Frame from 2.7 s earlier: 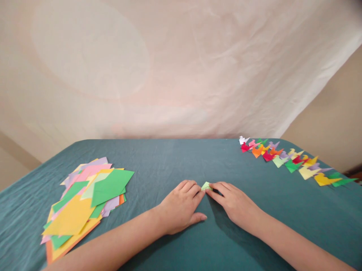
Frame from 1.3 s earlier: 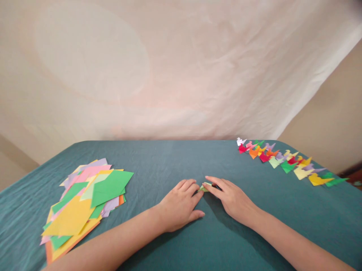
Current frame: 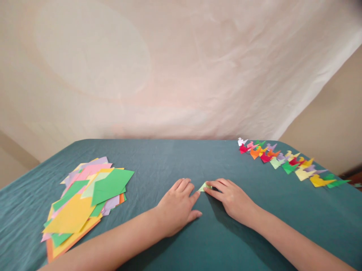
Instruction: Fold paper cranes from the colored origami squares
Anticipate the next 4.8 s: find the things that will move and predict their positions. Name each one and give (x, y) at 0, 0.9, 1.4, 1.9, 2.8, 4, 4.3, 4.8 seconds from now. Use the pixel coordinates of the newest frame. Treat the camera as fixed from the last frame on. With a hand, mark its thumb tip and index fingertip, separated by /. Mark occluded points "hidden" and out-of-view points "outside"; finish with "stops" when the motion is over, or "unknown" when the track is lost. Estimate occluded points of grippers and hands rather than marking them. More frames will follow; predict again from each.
left hand: (203, 215)/(201, 194) (200, 204)/(203, 193) (201, 205)/(207, 200) (195, 202)/(207, 195) (193, 206)/(207, 199) (197, 203)/(207, 200) stops
right hand: (217, 196)/(204, 191) (216, 196)/(204, 191) (210, 191)/(202, 188) stops

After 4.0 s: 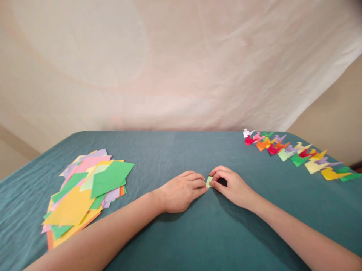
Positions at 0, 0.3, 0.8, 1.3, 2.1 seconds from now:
right hand: (212, 182)/(214, 185) (212, 181)/(214, 185) (212, 182)/(214, 182) (214, 181)/(216, 173) (218, 179)/(218, 170)

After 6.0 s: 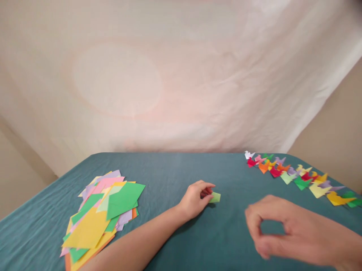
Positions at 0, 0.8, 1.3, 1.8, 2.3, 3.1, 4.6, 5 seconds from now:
light green folded origami paper: (215, 197) (214, 190) (211, 188) (210, 194) (211, 191) (212, 188) stops
left hand: (211, 197)/(217, 189) (210, 193)/(215, 186) (210, 189)/(208, 180) (212, 186)/(211, 190) (210, 187)/(211, 189) (210, 186)/(209, 180) (214, 191)/(214, 182) (214, 196)/(213, 182)
right hand: (259, 242)/(259, 245) (214, 193)/(214, 193) (214, 191)/(213, 194) (212, 193)/(213, 199) (214, 190)/(213, 195) (217, 187)/(212, 187) (219, 187)/(213, 183) (218, 189)/(214, 185)

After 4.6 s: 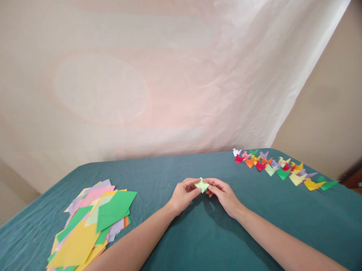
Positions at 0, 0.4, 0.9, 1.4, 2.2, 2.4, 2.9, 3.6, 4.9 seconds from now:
light green folded origami paper: (202, 186) (202, 186) (202, 186) (202, 187) (200, 193) stops
left hand: (203, 190)/(203, 182) (204, 195)/(203, 182) (204, 196)/(205, 183) (203, 197)/(204, 184) (202, 200)/(203, 193) (205, 202)/(203, 194) (202, 195)/(203, 189) (199, 193)/(198, 195) (201, 198)/(199, 197)
right hand: (208, 186)/(203, 183) (207, 188)/(204, 184) (207, 187)/(206, 187) (207, 189)/(205, 188) (206, 194)/(201, 194) (206, 193)/(202, 195) (207, 191)/(203, 193) (206, 194)/(203, 191) (207, 195)/(202, 190)

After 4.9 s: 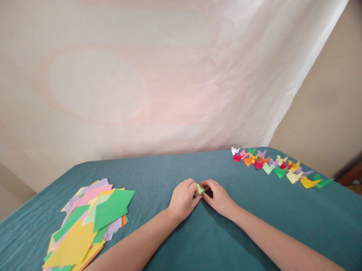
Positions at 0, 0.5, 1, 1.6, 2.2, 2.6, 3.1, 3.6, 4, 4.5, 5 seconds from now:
left hand: (199, 196)/(197, 196) (199, 197)/(198, 190) (198, 197)/(198, 185) (199, 196)/(198, 183) (198, 196)/(198, 184) (198, 195)/(198, 184) (199, 194)/(199, 184) (199, 188)/(201, 186) (201, 188)/(202, 186) stops

